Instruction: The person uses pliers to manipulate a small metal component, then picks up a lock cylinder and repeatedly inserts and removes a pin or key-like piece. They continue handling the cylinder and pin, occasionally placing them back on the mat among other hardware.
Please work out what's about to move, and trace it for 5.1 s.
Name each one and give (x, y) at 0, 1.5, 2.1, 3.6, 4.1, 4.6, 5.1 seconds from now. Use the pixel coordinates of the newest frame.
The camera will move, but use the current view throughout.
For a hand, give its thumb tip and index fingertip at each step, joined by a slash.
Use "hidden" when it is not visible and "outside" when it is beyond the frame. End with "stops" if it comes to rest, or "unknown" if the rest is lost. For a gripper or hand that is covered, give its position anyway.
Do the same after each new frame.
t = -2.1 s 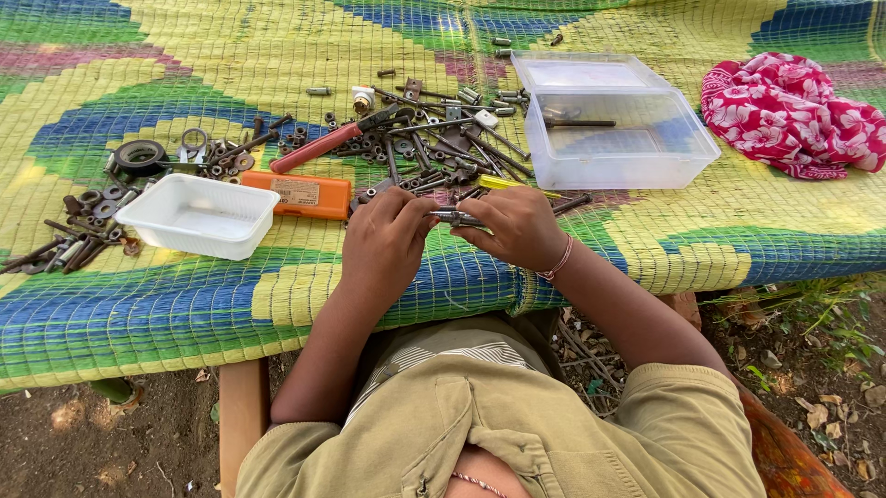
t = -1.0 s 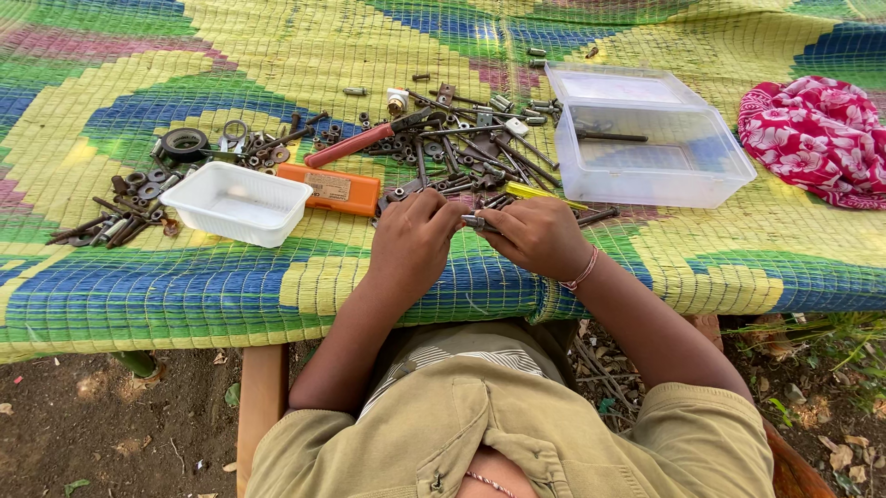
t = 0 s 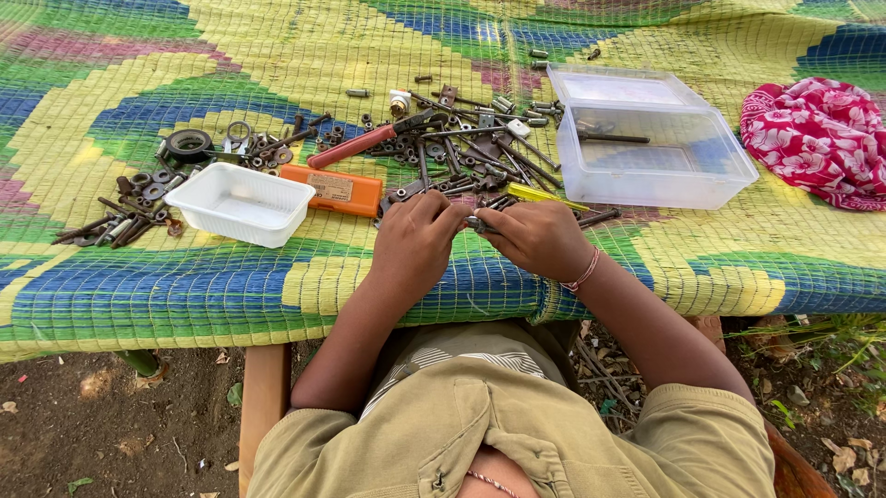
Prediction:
left hand: (462, 222)/(466, 212) (462, 223)/(472, 213) (458, 224)/(476, 213) (466, 234)/(477, 221) (462, 230)/(481, 210) (464, 236)/(482, 219) (466, 238)/(479, 218)
right hand: (484, 236)/(480, 213) (485, 233)/(488, 208) (482, 233)/(487, 209) (485, 228)/(469, 200) (485, 224)/(497, 208) (490, 220)/(501, 219) (480, 239)/(501, 222)

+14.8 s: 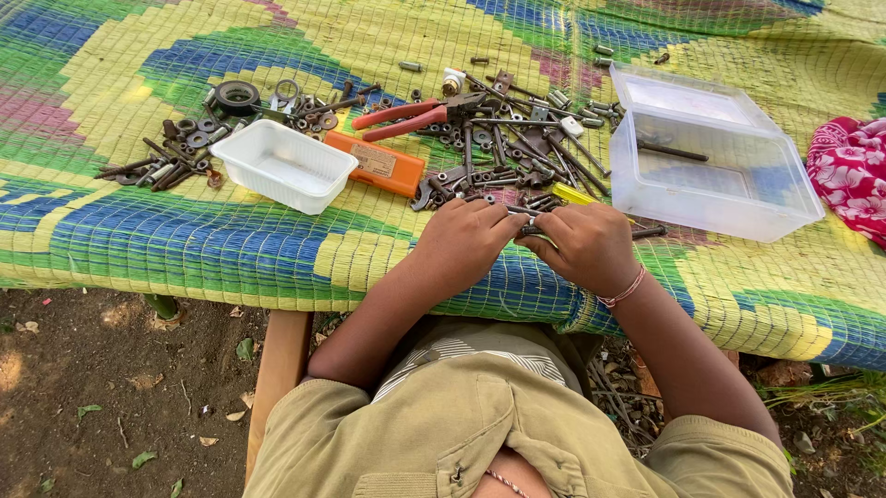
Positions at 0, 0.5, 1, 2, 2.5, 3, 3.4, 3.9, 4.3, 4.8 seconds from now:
dark metal bolt with nut: (533, 230) (532, 229) (532, 228) (550, 203) (546, 204) (547, 204) (547, 204) (548, 204) stops
left hand: (502, 236)/(522, 217) (500, 238)/(522, 217) (500, 239)/(523, 216) (514, 218)/(524, 182) (514, 223)/(514, 183) (517, 226)/(514, 184) (517, 226)/(516, 183) (520, 231)/(521, 180) (514, 245)/(511, 171) (516, 249)/(518, 172)
right hand: (518, 241)/(541, 226) (518, 243)/(540, 226) (518, 245)/(542, 230) (560, 196)/(574, 215) (534, 220)/(565, 210) (534, 217)/(559, 207) (534, 218)/(562, 210) (537, 220)/(566, 208) (537, 212)/(562, 204) (540, 211)/(566, 209)

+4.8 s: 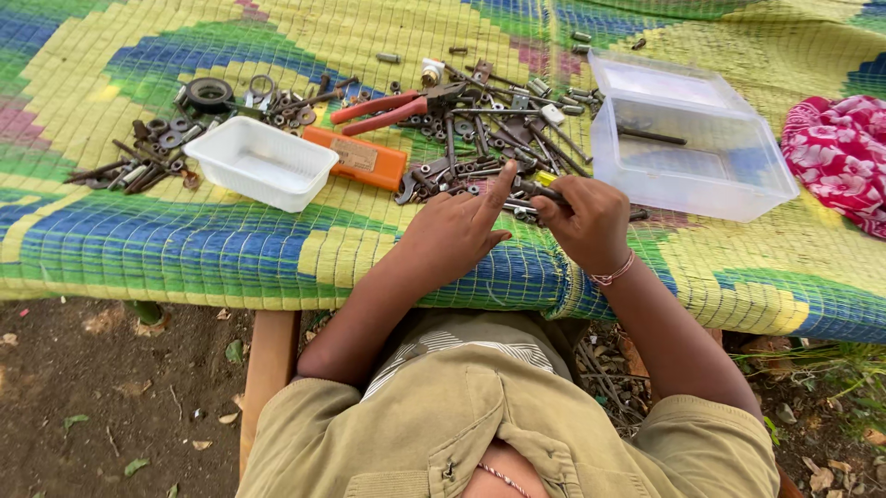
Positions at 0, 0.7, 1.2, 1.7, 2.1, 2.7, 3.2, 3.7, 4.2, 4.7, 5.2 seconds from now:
dark metal bolt with nut: (543, 191) (548, 191) (544, 188) (544, 189) (544, 188) (545, 196) (546, 193) (544, 195) (535, 196) (534, 195) (583, 197)
left hand: (507, 241)/(506, 162) (510, 236)/(516, 158) (512, 239)/(505, 152) (511, 238)/(499, 154) (510, 240)/(500, 156) (510, 244)/(504, 159) (509, 244)/(503, 160) (507, 245)/(502, 160) (501, 252)/(498, 165) (501, 253)/(498, 165) (556, 217)/(600, 170)
right hand: (529, 201)/(556, 198) (527, 203)/(555, 200) (529, 196)/(550, 191) (528, 196)/(550, 194) (528, 199)/(553, 194) (529, 201)/(554, 196) (526, 201)/(553, 197) (523, 202)/(554, 202) (519, 208)/(550, 207) (515, 209)/(550, 207) (563, 203)/(579, 199)

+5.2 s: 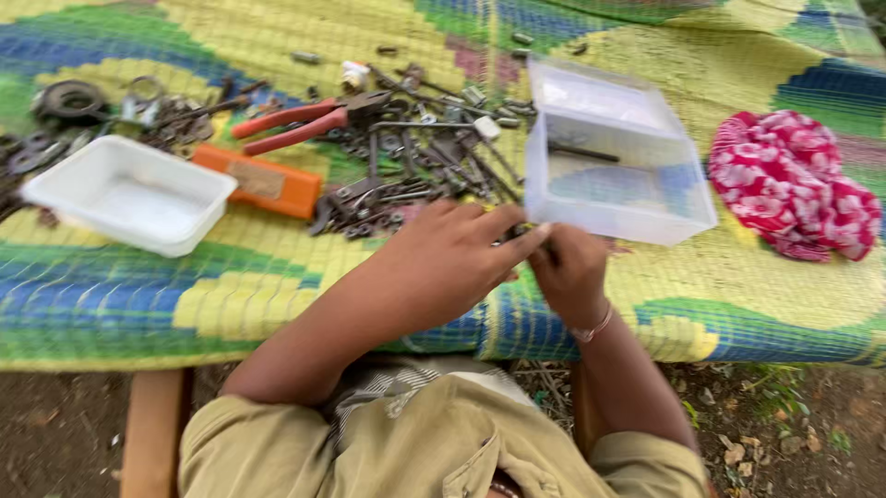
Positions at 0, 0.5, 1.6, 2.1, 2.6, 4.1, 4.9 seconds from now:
dark metal bolt with nut: (533, 238) (531, 233) (533, 239) (529, 242) (528, 234) (412, 250) (408, 242)
left hand: (500, 266)/(545, 217) (522, 243)/(578, 212) (524, 251)/(540, 198) (524, 251)/(534, 189) (517, 237)/(509, 207) (385, 258)/(386, 235) (393, 249)/(395, 222)
right hand: (516, 238)/(533, 233) (522, 241)/(536, 232) (519, 246)/(536, 236) (512, 248)/(535, 243) (520, 244)/(540, 241) (397, 261)/(447, 252) (417, 248)/(448, 246)

